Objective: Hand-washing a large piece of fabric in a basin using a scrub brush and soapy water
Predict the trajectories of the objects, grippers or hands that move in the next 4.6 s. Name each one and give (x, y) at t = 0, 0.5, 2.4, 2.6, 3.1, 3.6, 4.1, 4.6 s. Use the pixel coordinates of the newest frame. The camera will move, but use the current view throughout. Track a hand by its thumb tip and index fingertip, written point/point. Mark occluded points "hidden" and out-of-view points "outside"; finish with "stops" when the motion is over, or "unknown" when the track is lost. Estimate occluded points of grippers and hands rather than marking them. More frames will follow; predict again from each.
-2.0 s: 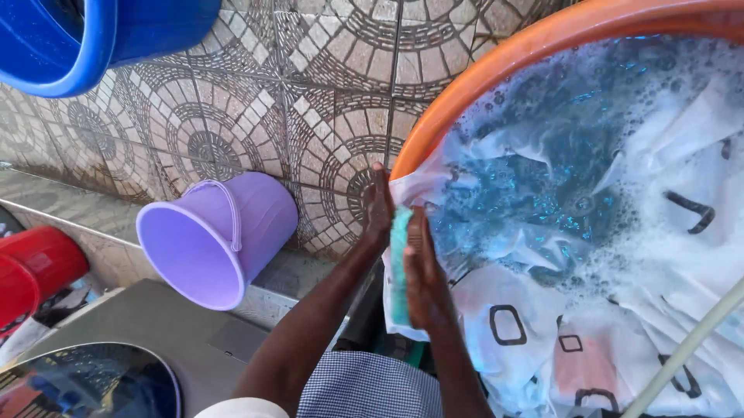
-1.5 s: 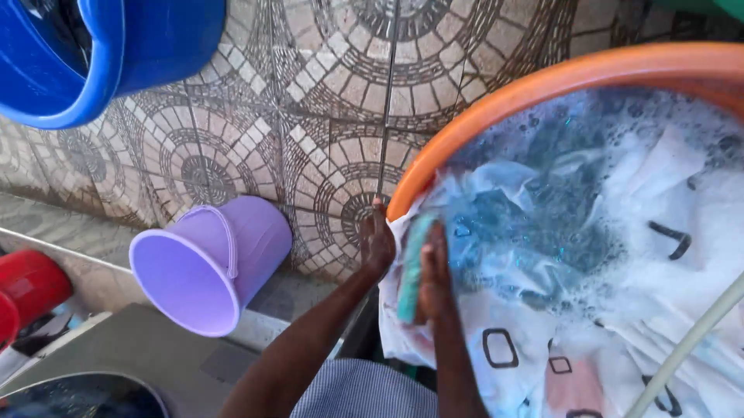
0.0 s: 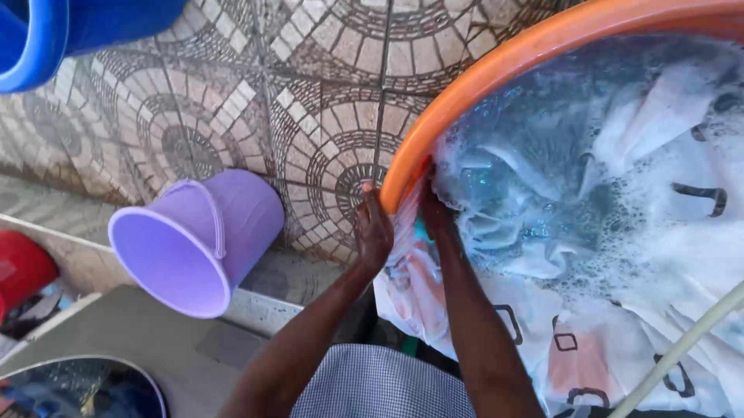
wooden scrub brush with teal bristles: (425, 215) (422, 220) (434, 204) (406, 211) (406, 202) (422, 241) (450, 320) (464, 316)
large white fabric with square pattern: (564, 290) (565, 277) (561, 280) (563, 278) (559, 283) (592, 286) (575, 298) (554, 281)
left hand: (382, 203)/(372, 177) (382, 199)/(375, 175) (380, 193)/(374, 170) (382, 190)/(373, 170) (379, 201)/(372, 167) (385, 181)/(381, 156) (389, 223)/(391, 212) (376, 200)/(370, 199)
right hand: (427, 178)/(436, 179) (425, 197)/(434, 186) (448, 182)/(448, 161) (423, 179)/(437, 165) (412, 198)/(421, 180) (418, 226)/(440, 198) (446, 296)/(452, 265) (456, 298)/(473, 264)

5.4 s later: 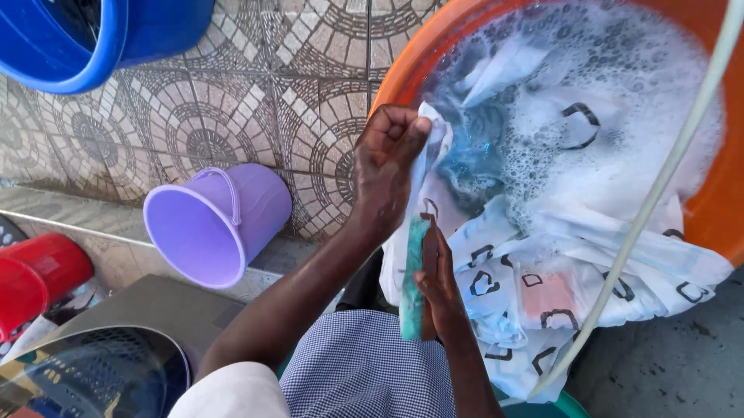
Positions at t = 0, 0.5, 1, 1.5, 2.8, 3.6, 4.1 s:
wooden scrub brush with teal bristles: (417, 276) (415, 262) (445, 141) (382, 183) (510, 161) hidden hidden
large white fabric with square pattern: (535, 238) (500, 224) (505, 210) (520, 208) (540, 223) (558, 249) (542, 243)
left hand: (422, 124)/(419, 128) (304, 162)/(306, 167) (360, 130)/(357, 133) (363, 111)/(371, 121) (391, 159)/(392, 168) (497, 216)/(499, 227) (446, 227)/(449, 230)
right hand: (417, 269)/(433, 222) (413, 247)/(431, 223) (429, 147)/(443, 126) (394, 155)/(414, 133) (470, 178)/(476, 171) (538, 244)/(523, 239) (503, 197)/(537, 195)

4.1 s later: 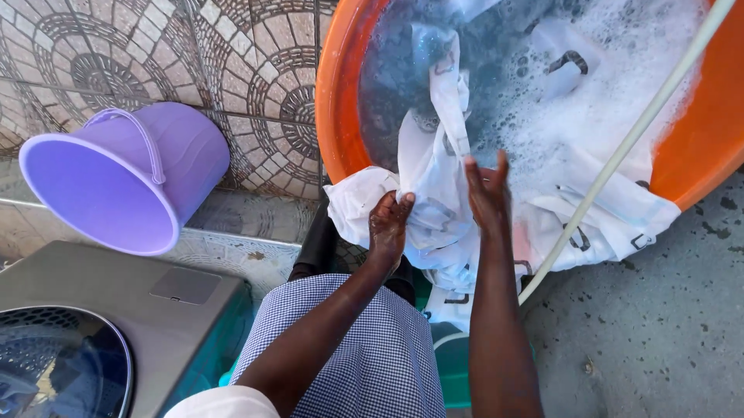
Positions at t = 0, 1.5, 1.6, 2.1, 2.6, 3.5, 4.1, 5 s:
wooden scrub brush with teal bristles: hidden hidden hidden hidden (438, 174) (412, 125) (399, 68) (379, 100)
large white fabric with square pattern: (506, 209) (476, 192) (478, 193) (483, 193) (467, 188) (485, 207) (485, 193) (490, 192)
left hand: (410, 193)/(412, 195) (347, 119)/(349, 118) (338, 108)/(342, 110) (310, 41)/(318, 42) (296, 62)/(307, 65) (294, 85)/(300, 85) (353, 41)/(354, 25) (335, 33)/(334, 56)
right hand: (470, 160)/(502, 156) (327, 238)/(322, 204) (383, 196)/(388, 161) (399, 172)/(395, 164) (428, 164)/(444, 148) (396, 120)/(428, 109) (378, 69)/(410, 35) (389, 74)/(389, 69)

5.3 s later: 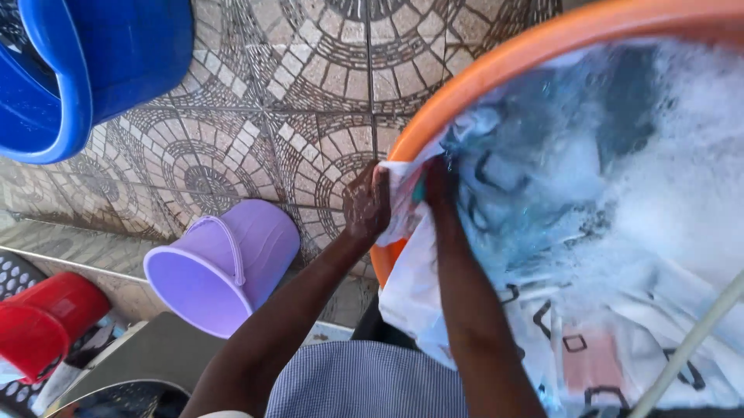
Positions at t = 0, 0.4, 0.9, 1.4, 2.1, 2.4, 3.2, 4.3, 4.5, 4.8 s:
wooden scrub brush with teal bristles: (425, 183) (410, 206) (400, 250) (420, 190) (425, 177) (406, 228) (433, 292) (442, 202) (441, 216) (440, 155)
large white fabric with square pattern: (552, 296) (560, 297) (555, 297) (568, 290) (577, 288) (575, 291) (595, 308) (569, 314) (576, 325) (577, 305)
left hand: (381, 166)/(386, 170) (383, 182)/(378, 165) (294, 176)/(295, 191) (383, 162)/(379, 160) (373, 155)/(388, 181) (373, 152)/(389, 176) (392, 172)/(408, 199) (385, 150)/(392, 144) (387, 152)/(395, 153) (397, 155)/(394, 149)
right hand: (439, 169)/(440, 154) (424, 164)/(437, 153) (406, 217)/(433, 197) (424, 164)/(458, 145) (424, 153)/(432, 148) (426, 184)/(448, 167) (424, 267)/(434, 237) (450, 188)/(453, 168) (438, 193)/(459, 177) (466, 119)/(469, 123)

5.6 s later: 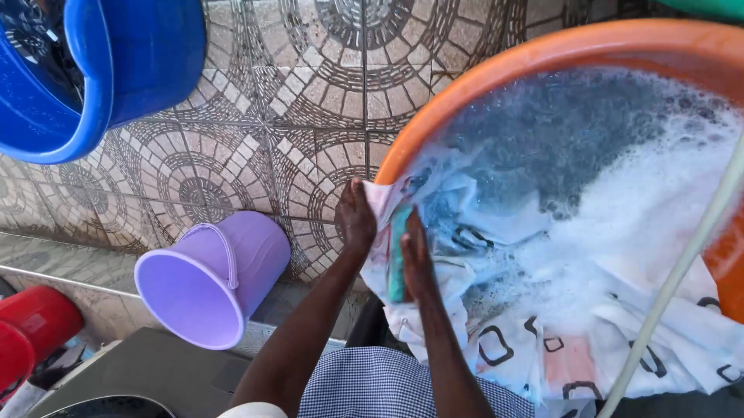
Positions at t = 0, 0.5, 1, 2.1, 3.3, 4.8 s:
wooden scrub brush with teal bristles: (401, 253) (402, 297) (410, 330) (421, 172) (445, 148) (404, 306)
large white fabric with square pattern: (546, 308) (549, 319) (550, 322) (535, 311) (531, 306) (546, 312)
left hand: (363, 184)/(365, 187) (410, 209)/(384, 176) (402, 151)/(380, 117) (393, 180)/(384, 176) (372, 179)/(383, 178) (400, 188)/(365, 151)
right hand: (408, 223)/(424, 210) (395, 272)/(408, 249) (408, 301)/(415, 276) (425, 156)/(443, 139) (457, 131)/(458, 126) (402, 273)/(417, 254)

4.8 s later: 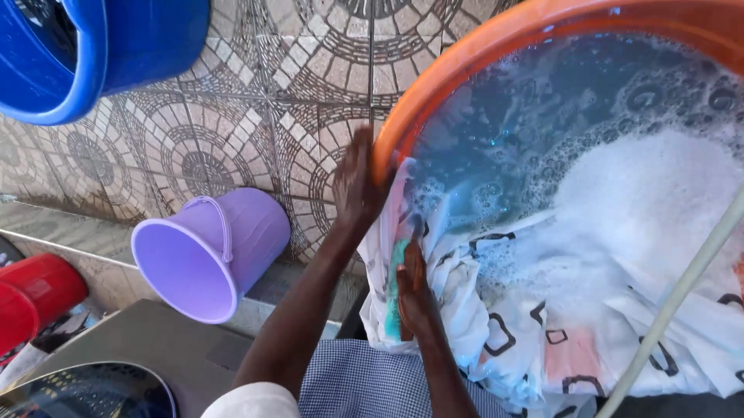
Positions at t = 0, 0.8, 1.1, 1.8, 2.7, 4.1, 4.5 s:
wooden scrub brush with teal bristles: (398, 290) (396, 208) (450, 140) (405, 181) (399, 207) (427, 195) (436, 201)
large white fabric with square pattern: (546, 302) (538, 294) (541, 285) (545, 285) (551, 303) (549, 303) (560, 299)
left hand: (399, 167)/(364, 126) (384, 182)/(366, 160) (369, 184)/(368, 164) (371, 181)/(373, 172) (345, 194)/(357, 207) (364, 181)/(368, 162) (372, 171)/(373, 168)
right hand: (398, 255)/(414, 238) (399, 186)/(418, 160) (457, 128)/(473, 115) (410, 163)/(437, 143) (418, 167)/(437, 154) (433, 167)/(422, 178) (419, 173)/(432, 159)

